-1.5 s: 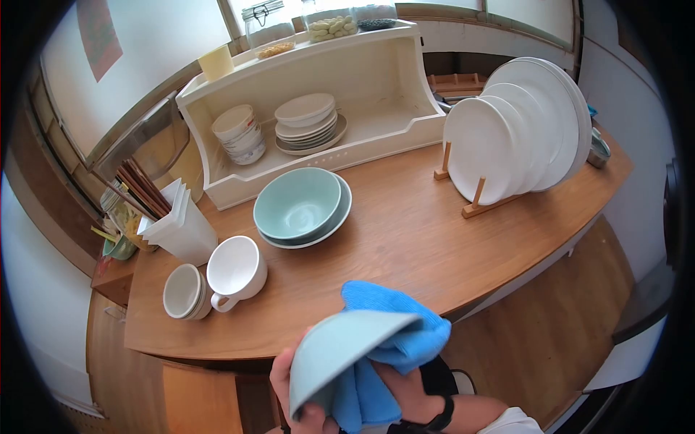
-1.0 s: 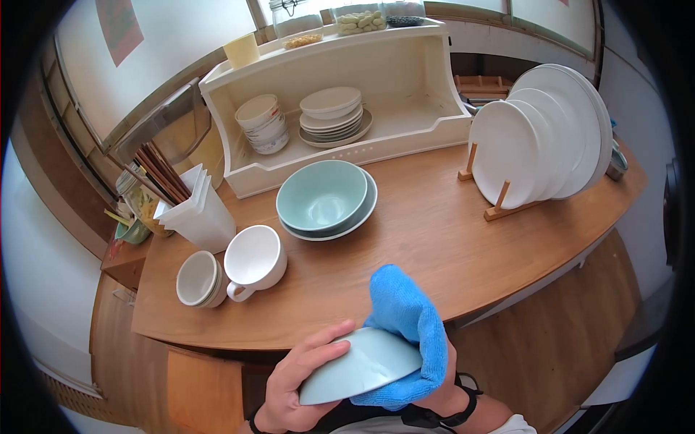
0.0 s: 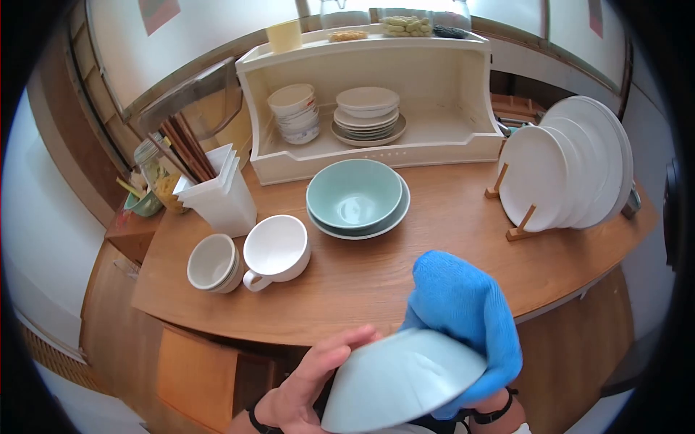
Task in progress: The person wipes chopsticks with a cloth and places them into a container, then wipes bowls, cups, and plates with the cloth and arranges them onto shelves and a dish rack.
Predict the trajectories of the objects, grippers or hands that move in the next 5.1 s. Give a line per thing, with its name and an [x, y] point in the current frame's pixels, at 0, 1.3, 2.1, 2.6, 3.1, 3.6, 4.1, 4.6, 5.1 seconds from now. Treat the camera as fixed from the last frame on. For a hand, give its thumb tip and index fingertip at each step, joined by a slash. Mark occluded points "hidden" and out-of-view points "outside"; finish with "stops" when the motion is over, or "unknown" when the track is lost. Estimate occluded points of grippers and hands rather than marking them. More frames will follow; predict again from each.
light teal bowl: [400, 380] [392, 335] [383, 332] [417, 365] [382, 350] [382, 302] [470, 237] [474, 221] [470, 221]
blue cloth: [465, 320] [481, 324] [431, 359] [462, 387] [429, 369] [451, 400] [501, 382] [509, 379] [496, 372]
left hand: outside/[354, 351] [323, 349]/[352, 299] [354, 394]/[337, 314] [383, 431]/[366, 366] [345, 412]/[329, 322] [313, 298]/[343, 272] [434, 215]/[445, 222] [446, 203]/[438, 205] [450, 263]/[432, 226]
right hand: [484, 390]/[481, 342] [445, 370]/[460, 329] [402, 378]/[384, 351] [358, 377]/[360, 348] [391, 376]/[393, 349] [453, 427]/[445, 411] [500, 402]/[489, 383] [513, 400]/[504, 378] [504, 390]/[492, 370]

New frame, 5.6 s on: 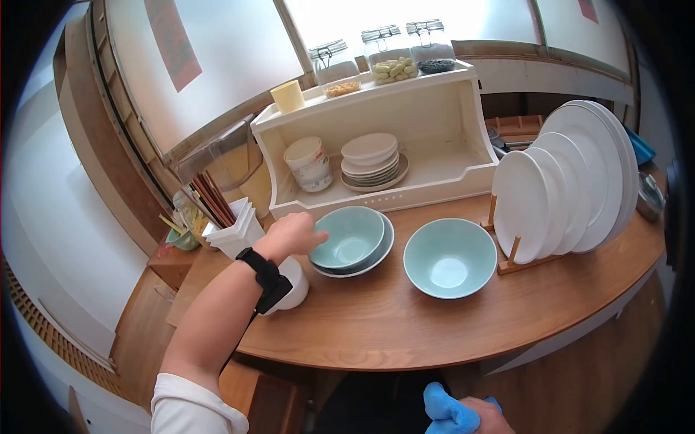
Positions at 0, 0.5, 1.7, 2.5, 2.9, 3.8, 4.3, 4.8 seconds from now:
light teal bowl: [346, 238] [345, 236] [393, 405] [370, 409] [364, 404] [361, 354] [350, 381] [282, 343]
blue cloth: [451, 412] [444, 411] [377, 353] [348, 361] [316, 348] [451, 374] [370, 398] [435, 380]
left hand: [322, 234]/[307, 228] [318, 222]/[311, 224] outside/[323, 401] outside/[311, 405] [320, 428]/[311, 385] [278, 352]/[315, 329] [309, 419]/[287, 362] [221, 347]/[265, 318]
right hand: [460, 431]/[450, 411] [453, 431]/[445, 411] [402, 392]/[407, 374] [307, 412]/[307, 397] [336, 398]/[309, 389] [414, 408]/[421, 383] [330, 407]/[327, 374] [407, 404]/[411, 384]

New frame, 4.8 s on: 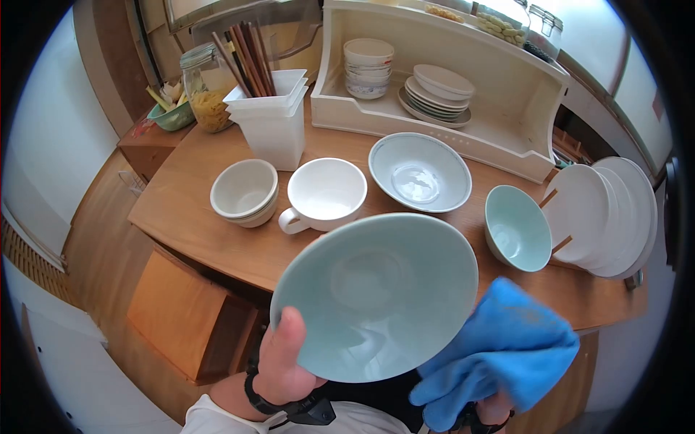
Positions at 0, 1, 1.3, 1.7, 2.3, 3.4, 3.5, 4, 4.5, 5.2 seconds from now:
light teal bowl: [375, 297] [449, 378] [469, 389] [434, 400] [449, 399] [441, 388] [413, 399] [445, 386] [428, 353] [395, 310]
blue cloth: [505, 353] [477, 320] [520, 357] [478, 364] [485, 369] [482, 345] [473, 364] [483, 334] [476, 351] [523, 357]
left hand: [289, 313]/[334, 250] [358, 405]/[358, 349] [395, 421]/[415, 397] [392, 413]/[410, 387] [398, 424]/[417, 400] outside/[396, 340] [364, 404]/[367, 323] outside/[414, 349] outside/[367, 345] [332, 319]/[359, 282]
right hand: [467, 375]/[480, 354] [484, 329]/[458, 313] [482, 372]/[520, 316] [468, 373]/[498, 330] [465, 368]/[489, 330] [462, 368]/[471, 316] [461, 377]/[491, 320] [440, 372]/[456, 312] [452, 368]/[464, 313] [492, 360]/[458, 354]

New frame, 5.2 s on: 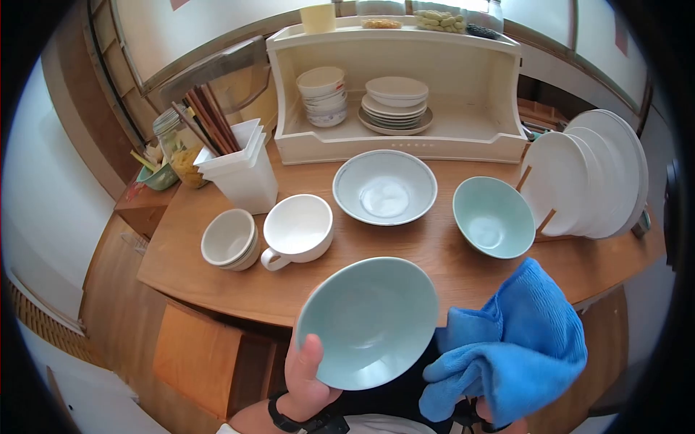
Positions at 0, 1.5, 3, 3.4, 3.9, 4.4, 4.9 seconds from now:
light teal bowl: [367, 323] [421, 360] [491, 184] [497, 206] [498, 213] stops
white shallow bowl with floral pattern: [384, 188] [384, 188] [384, 188] [384, 188] [384, 188] [384, 188] [398, 174]
blue cloth: [513, 347] [471, 321] [475, 370] [480, 371] [480, 374] [477, 373] [490, 364]
left hand: [305, 338]/[335, 302] outside/[360, 351] [468, 180]/[456, 164] [480, 197]/[469, 186] [485, 212]/[471, 198] [424, 234]/[419, 248] [380, 202]/[390, 204]
right hand: [479, 355]/[444, 354] [422, 371]/[436, 317] [469, 388]/[472, 367] [475, 387]/[476, 368] [478, 391]/[476, 378] [471, 388]/[471, 376] unknown

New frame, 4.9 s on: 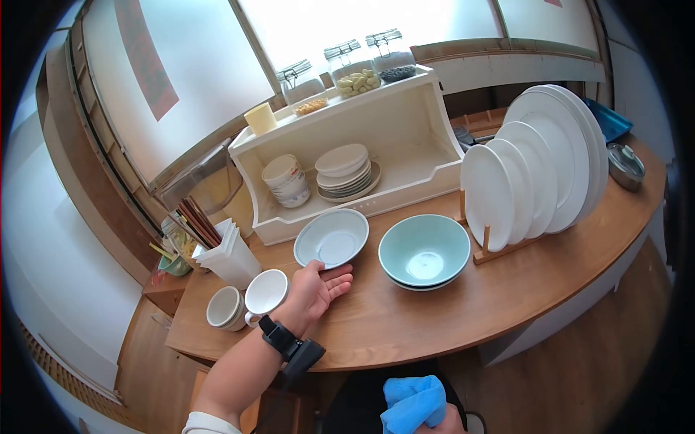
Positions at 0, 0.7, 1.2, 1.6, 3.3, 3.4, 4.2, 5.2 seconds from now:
white shallow bowl with floral pattern: [331, 240] [339, 363] [293, 360] [259, 366] [244, 364] [270, 368] [247, 375] [230, 371]
blue cloth: [421, 388] [410, 369] [388, 370] [327, 390] [322, 373] [373, 353] [345, 358] [335, 360]
left hand: [322, 265]/[337, 264] [324, 397]/[332, 376] [258, 367]/[293, 351] [284, 422]/[271, 361] [275, 410]/[273, 367] [279, 409]/[265, 362] [265, 433]/[229, 384] [243, 425]/[235, 379]

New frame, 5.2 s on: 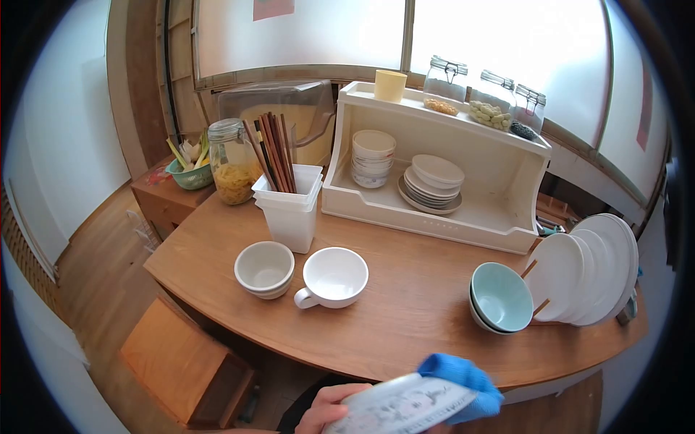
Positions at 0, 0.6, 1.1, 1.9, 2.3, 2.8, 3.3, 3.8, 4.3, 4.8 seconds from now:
white shallow bowl with floral pattern: [400, 407] [390, 409] [415, 405] [381, 403] [417, 416] [386, 396] [373, 387] [372, 376] [403, 400] [396, 405]
blue cloth: [465, 385] [461, 390] [472, 389] [449, 401] [462, 402] [452, 394] [411, 406] [412, 414] [468, 397] [462, 406]
left hand: outside/[342, 402] outside/[367, 388] [336, 430]/[360, 399] outside/[347, 372] outside/[371, 397] [332, 428]/[331, 388] outside/[320, 372] [327, 407]/[351, 370] [348, 411]/[357, 362] [320, 388]/[349, 370]
right hand: [428, 398]/[440, 369] [393, 413]/[399, 390] [460, 396]/[443, 368] [408, 414]/[412, 390] [429, 413]/[439, 381] [416, 406]/[425, 371] [392, 405]/[392, 385] [385, 412]/[385, 394] [414, 406]/[445, 367] outside

